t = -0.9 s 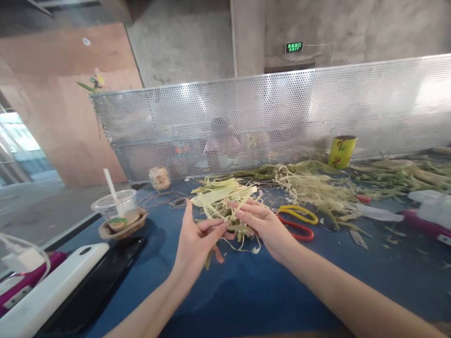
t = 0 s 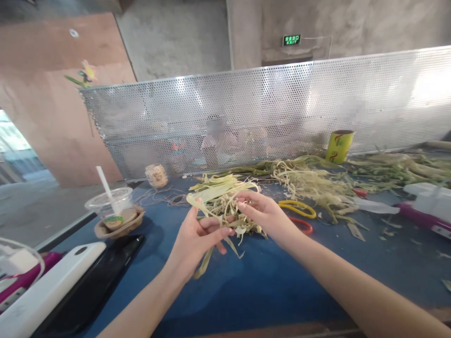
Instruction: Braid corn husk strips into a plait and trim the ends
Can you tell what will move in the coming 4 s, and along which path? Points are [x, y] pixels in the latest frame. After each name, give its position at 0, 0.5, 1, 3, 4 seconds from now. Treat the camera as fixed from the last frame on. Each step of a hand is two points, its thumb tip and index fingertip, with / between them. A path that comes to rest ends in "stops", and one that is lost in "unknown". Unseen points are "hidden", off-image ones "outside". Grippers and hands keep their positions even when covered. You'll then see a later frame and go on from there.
pale corn husk plait: [230, 223] [227, 224] [222, 229] [232, 212] [227, 224]
left hand: [233, 226]/[200, 197] [228, 225]/[184, 195] [231, 228]/[177, 193] [224, 223]/[167, 194] [236, 225]/[191, 197]
right hand: [237, 204]/[234, 203] [231, 223]/[233, 228] [229, 231]/[223, 209] [235, 203]/[235, 213] [228, 219]/[231, 222]

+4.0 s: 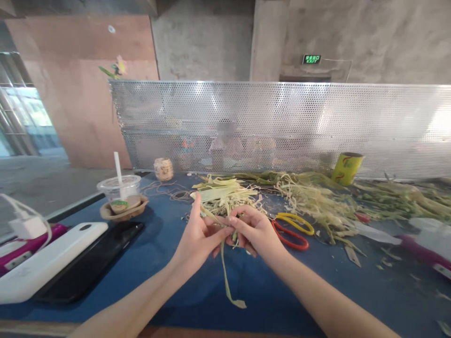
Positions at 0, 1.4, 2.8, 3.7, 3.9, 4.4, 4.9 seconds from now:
left hand: [235, 226]/[196, 193] [230, 232]/[192, 195] [223, 226]/[177, 186] [214, 226]/[171, 186] [221, 222]/[187, 183] [224, 229]/[195, 184] [223, 219]/[185, 185]
right hand: [229, 219]/[230, 222] [230, 217]/[223, 223] [225, 223]/[228, 230] [244, 201]/[242, 210] [238, 207]/[234, 218] [233, 212]/[235, 218] [229, 220]/[236, 212]

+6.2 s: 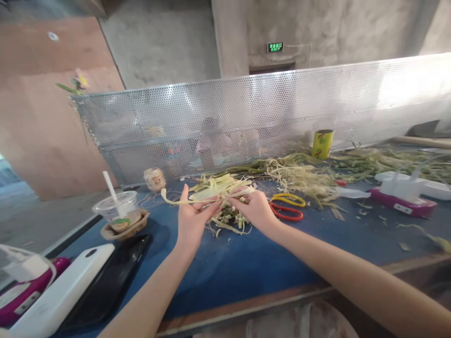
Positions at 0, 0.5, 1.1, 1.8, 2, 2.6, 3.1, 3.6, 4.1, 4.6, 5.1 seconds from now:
pale corn husk plait: [222, 198] [222, 205] [222, 211] [226, 211] [228, 211] [223, 222] [231, 224] [230, 221] stops
left hand: [219, 203]/[184, 188] [218, 207]/[187, 191] [222, 211]/[219, 201] [233, 216]/[204, 191] [231, 216]/[219, 197] [241, 227]/[225, 202] [238, 219]/[231, 204] [235, 217]/[219, 196] [230, 213]/[205, 195] [231, 215]/[208, 195] [236, 225]/[206, 194]
right hand: [229, 200]/[228, 201] [233, 207]/[227, 205] [233, 211]/[226, 211] [228, 211]/[232, 204] [231, 209]/[235, 205] [231, 219]/[220, 220] [233, 210]/[222, 191] [238, 214]/[237, 215] [244, 216]/[249, 220] [243, 213]/[242, 218] [239, 216]/[247, 220]

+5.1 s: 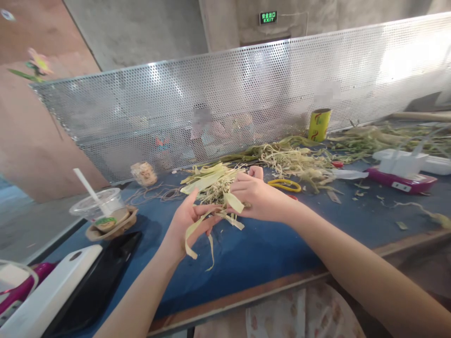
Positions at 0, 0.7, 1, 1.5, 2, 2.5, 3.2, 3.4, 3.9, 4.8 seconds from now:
pale corn husk plait: [221, 213] [214, 207] [214, 207] [222, 193] [222, 188] [214, 199] [216, 201] [214, 201] [213, 205] [216, 209]
left hand: [224, 218]/[193, 186] [216, 208]/[193, 183] [217, 207]/[182, 183] [217, 211]/[172, 181] [219, 209]/[189, 174] [212, 201]/[178, 175] [219, 209]/[182, 181] [217, 205]/[184, 179] [217, 203]/[179, 176] [220, 203]/[204, 184]
right hand: [227, 208]/[236, 212] [216, 216]/[219, 192] [212, 219]/[213, 210] [228, 184]/[228, 182] [234, 171]/[231, 178] [214, 203]/[216, 204] [214, 204]/[220, 199] [216, 195]/[218, 197] [221, 201]/[214, 186] [222, 198]/[219, 201]

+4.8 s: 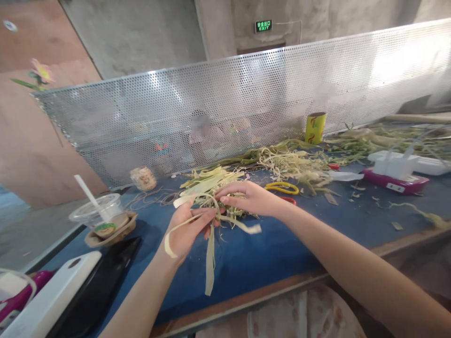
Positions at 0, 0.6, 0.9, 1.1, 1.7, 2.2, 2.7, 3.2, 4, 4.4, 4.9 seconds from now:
left hand: [219, 207]/[204, 189] [217, 207]/[190, 187] [214, 209]/[168, 185] [210, 208]/[168, 181] [217, 215]/[173, 184] [219, 219]/[191, 192] [217, 207]/[170, 180] [212, 205]/[171, 182] [217, 211]/[193, 191] [209, 206]/[200, 196] [215, 210]/[188, 185]
right hand: [221, 202]/[218, 205] [218, 195]/[219, 200] [210, 217]/[214, 213] [212, 213]/[217, 211] [211, 212]/[221, 210] [216, 210]/[223, 210] [217, 208]/[213, 186] [228, 204]/[214, 185] [222, 190]/[222, 207] [222, 215]/[212, 215] [219, 205]/[218, 205]

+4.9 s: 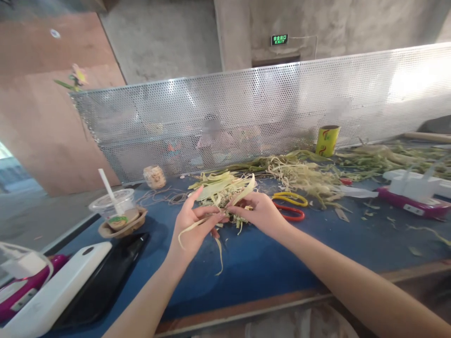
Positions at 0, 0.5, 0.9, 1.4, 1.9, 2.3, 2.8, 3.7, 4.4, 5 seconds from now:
pale corn husk plait: [225, 212] [224, 212] [225, 215] [221, 214] [220, 215] [221, 213] [225, 215] [215, 225] [225, 216] [226, 215]
left hand: [226, 213]/[201, 186] [224, 212]/[202, 189] [229, 217]/[205, 190] [221, 211]/[205, 193] [222, 211]/[200, 191] [229, 218]/[201, 192] [232, 219]/[204, 189] [230, 232]/[208, 197] [235, 221]/[210, 190] [232, 216]/[201, 191]
right hand: [230, 209]/[228, 208] [229, 215]/[229, 215] [227, 213]/[233, 217] [229, 220]/[228, 215] [228, 228]/[222, 224] [232, 214]/[225, 214] [229, 212]/[242, 216] [227, 233]/[214, 231] [247, 237]/[211, 205] [239, 270]/[228, 191]

